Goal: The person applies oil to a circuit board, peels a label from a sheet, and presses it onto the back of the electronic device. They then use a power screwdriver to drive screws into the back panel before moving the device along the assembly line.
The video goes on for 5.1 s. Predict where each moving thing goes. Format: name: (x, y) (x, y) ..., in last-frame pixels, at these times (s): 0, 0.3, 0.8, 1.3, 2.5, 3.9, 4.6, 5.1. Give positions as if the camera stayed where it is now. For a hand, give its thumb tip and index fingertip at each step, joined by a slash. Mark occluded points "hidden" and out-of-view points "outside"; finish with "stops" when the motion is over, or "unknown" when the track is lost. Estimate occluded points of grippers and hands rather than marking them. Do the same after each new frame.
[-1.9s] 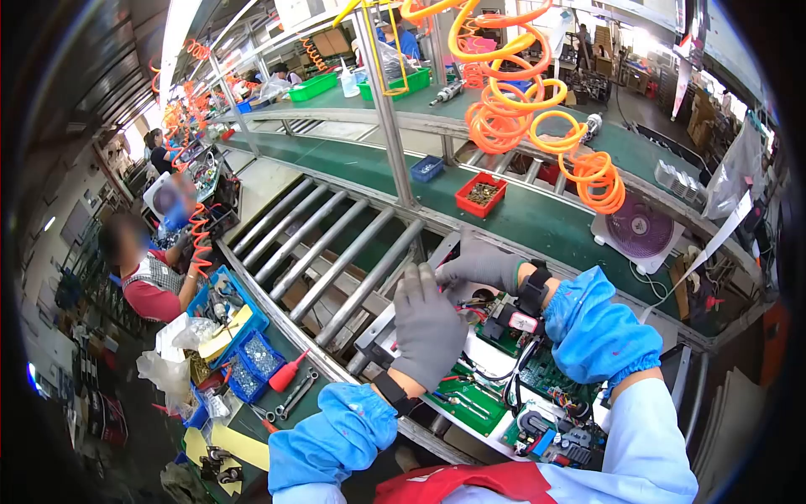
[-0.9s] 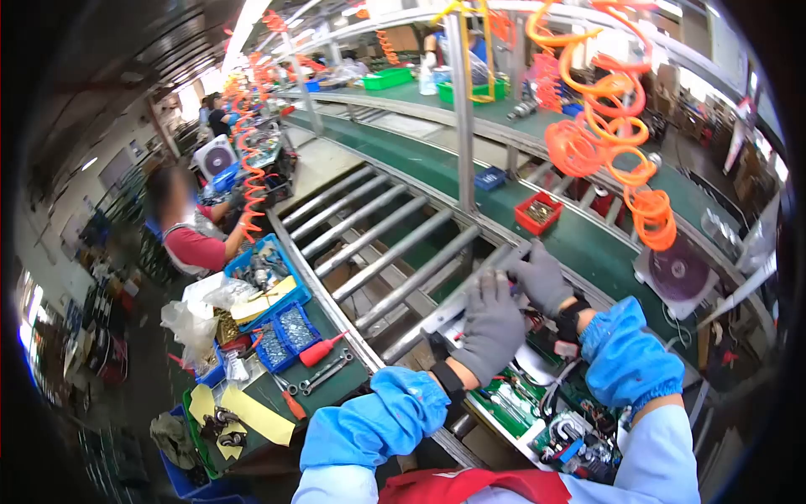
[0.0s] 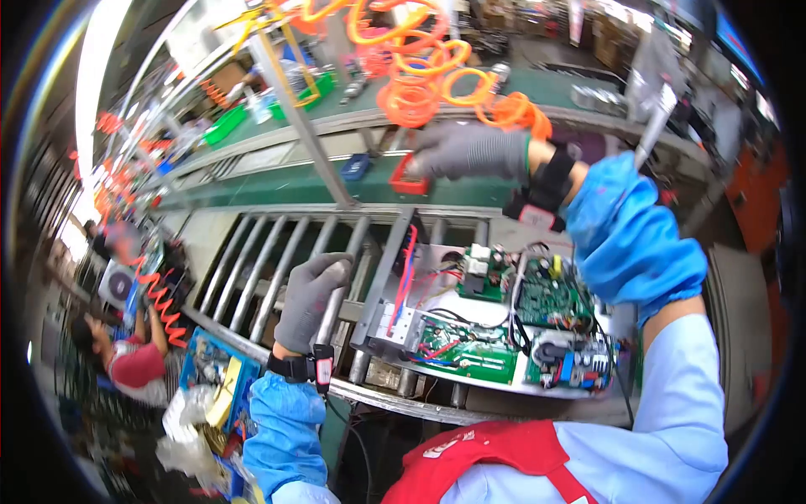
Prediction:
open gray electronic device with circuit boards: (491, 309) (491, 309) (542, 303) (573, 281) (642, 314) (694, 340) (738, 321) (724, 333)
left hand: (341, 269)/(350, 261) (384, 221)/(406, 231) (389, 247)/(407, 256) (440, 345)/(455, 337) (591, 390)/(595, 393) (630, 383)/(629, 377) (679, 382)/(676, 379) (677, 361)/(672, 359)
right hand: (412, 174)/(418, 167) (631, 280)/(618, 217) (684, 354)/(682, 332) (649, 169)/(640, 172) (715, 399)/(699, 381) (737, 414)/(733, 394) unknown

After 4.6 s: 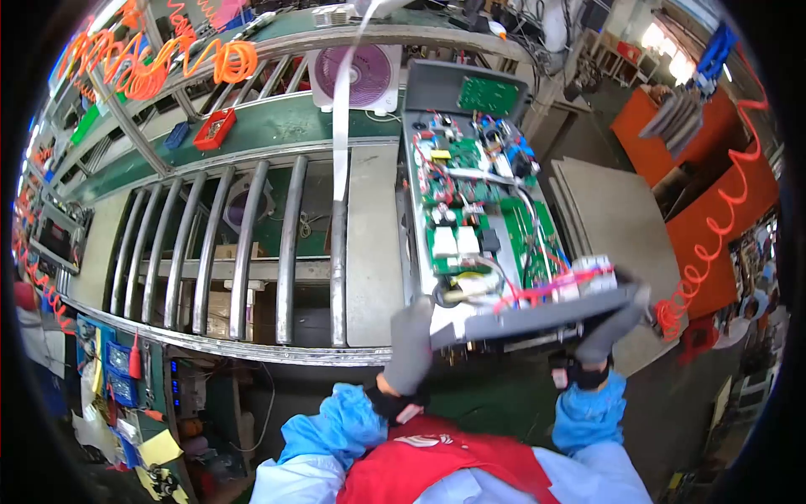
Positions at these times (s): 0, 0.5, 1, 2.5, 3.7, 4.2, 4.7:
open gray electronic device with circuit boards: (491, 208) (483, 221) (422, 246) (104, 380) stops
long yellow backing sheet: (160, 449) (160, 449) (160, 449) hidden outside stops
metal tweezers: hidden hidden hidden (143, 467) outside (137, 477) (130, 441)
left hand: (436, 309)/(437, 305) (419, 278)/(421, 277) (336, 423)/(337, 422) unknown
right hand: (647, 288)/(615, 266) (606, 232)/(589, 217) (586, 225)/(563, 196) (149, 472)/(152, 470) outside (142, 489)/(142, 483) (130, 443)/(137, 442)

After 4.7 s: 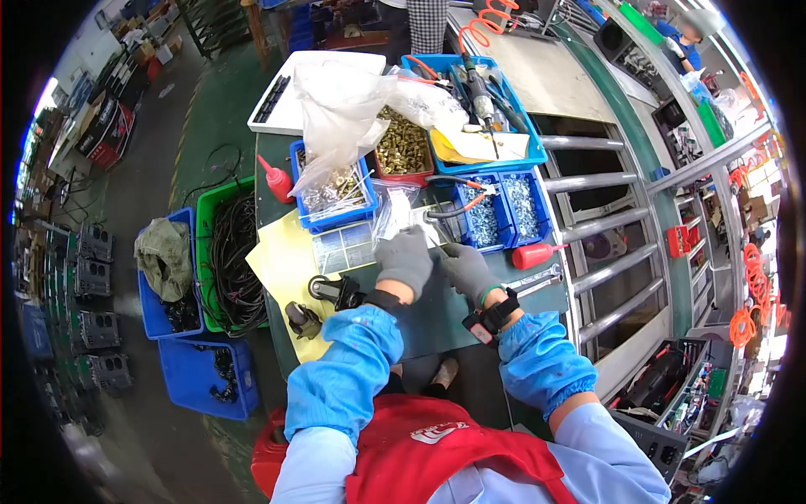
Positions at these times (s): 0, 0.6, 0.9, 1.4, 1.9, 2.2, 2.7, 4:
metal tweezers: (440, 248) (438, 262) (447, 273) (459, 270) (437, 246) (451, 255) (461, 285) (490, 296)
sheet of gray labels: (359, 244) (359, 244) (359, 244) (359, 244) (359, 244) (359, 244) (359, 244) (397, 276)
small clear plastic bag of parts: (397, 212) (389, 204) (397, 203) (486, 124) stops
orange and black cutting pliers: (461, 197) (461, 197) (461, 197) (461, 197) (461, 197) (428, 209) (462, 130) (469, 139)
left hand: (415, 249)/(412, 230) (403, 234)/(377, 222) (402, 218)/(397, 217) (433, 228)/(422, 205) (415, 262)/(405, 236) (423, 244)/(415, 240) (466, 180)/(451, 165) (423, 269)/(431, 261)
right hand: (444, 255)/(440, 258) (446, 271)/(440, 269) (457, 287)/(448, 281) (469, 287)/(459, 279) (447, 262)/(438, 262) (458, 271)/(449, 263) (471, 305)/(462, 293) (493, 312)/(487, 295)

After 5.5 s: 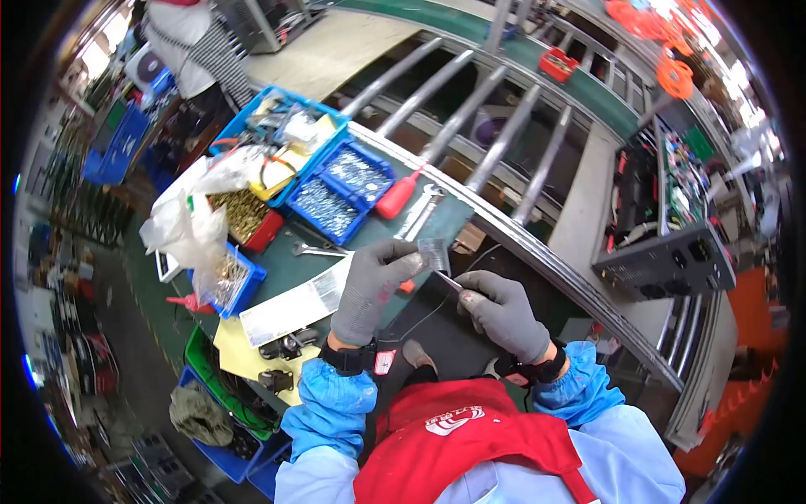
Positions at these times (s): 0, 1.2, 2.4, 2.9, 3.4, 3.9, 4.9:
metal tweezers: (451, 282) (704, 318) (704, 300) (704, 300) (708, 298) (734, 267) (767, 211)
translucent gray label: (433, 256) (692, 306) (695, 282) (694, 282) (695, 281) hidden hidden
long white label strip: hidden hidden hidden hidden hidden (750, 227) (748, 205)
left hand: (416, 259)/(420, 258) (690, 304)/(686, 299) (693, 283)/(691, 278) (691, 278)/(687, 271) (697, 295)/(692, 305) (739, 284)/(737, 272) (757, 188)/(756, 186)
right hand: (468, 296)/(455, 287) (700, 313)/(697, 313) (699, 291)/(699, 290) (700, 293)/(700, 291) (701, 297)/(698, 286) (681, 328)/(682, 321) (767, 221)/(762, 217)

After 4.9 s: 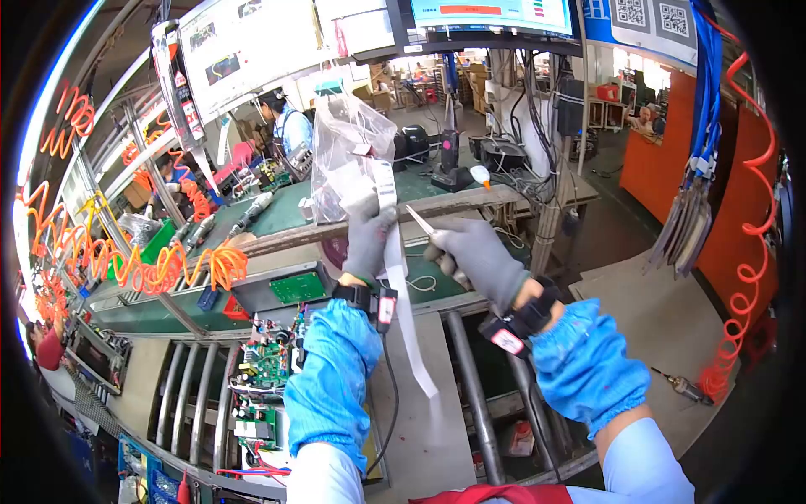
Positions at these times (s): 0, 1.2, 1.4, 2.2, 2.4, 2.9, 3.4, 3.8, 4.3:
metal tweezers: (422, 223) (410, 209) (408, 210) (412, 209) (410, 208) (517, 271) (569, 262) (567, 265) (479, 439)
long white label strip: (395, 265) (407, 247) (407, 247) (407, 249) (407, 249) (399, 245) (346, 289) stops
small white barcode label: hidden (392, 195) (392, 195) (392, 195) (390, 194) (509, 255) (566, 248) (563, 253) (466, 430)
left hand: (393, 212)/(399, 204) (399, 211)/(402, 201) (398, 209)/(401, 199) (398, 210)/(402, 201) (396, 211)/(401, 201) (409, 256)/(413, 251) (394, 311)/(378, 297) (294, 453)/(280, 428) (254, 502)/(246, 490)
right hand: (438, 237)/(428, 244) (422, 221)/(415, 234) (419, 221)/(412, 231) (423, 221)/(414, 226) (422, 220)/(412, 221) (520, 282)/(515, 282) (569, 269)/(565, 270) (562, 278)/(560, 278) (488, 450)/(479, 446)

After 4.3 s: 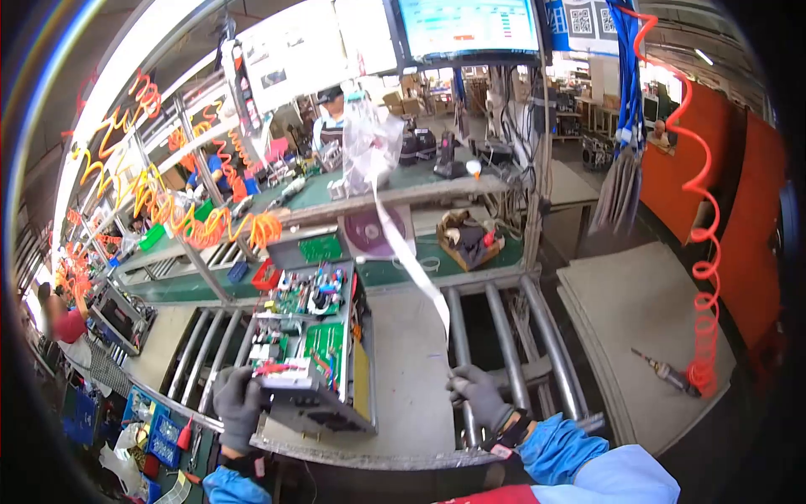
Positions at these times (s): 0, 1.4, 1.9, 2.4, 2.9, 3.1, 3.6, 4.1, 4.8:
metal tweezers: (448, 369) (320, 401) (325, 400) (312, 408) (322, 490) outside (183, 489) hidden hidden
small white barcode label: (437, 357) (295, 392) hidden hidden hidden hidden hidden hidden hidden
left hand: (254, 384)/(251, 373) (279, 397)/(268, 378) (288, 395)/(271, 377) (293, 403)/(270, 378) (277, 441)/(256, 415) outside unknown
right hand: (455, 381)/(449, 377) (324, 417)/(322, 400) (331, 418)/(329, 406) (318, 419)/(319, 404) (329, 495)/(324, 488) outside (189, 497)/(186, 494) (181, 498)/(178, 490) (183, 497)/(179, 488)

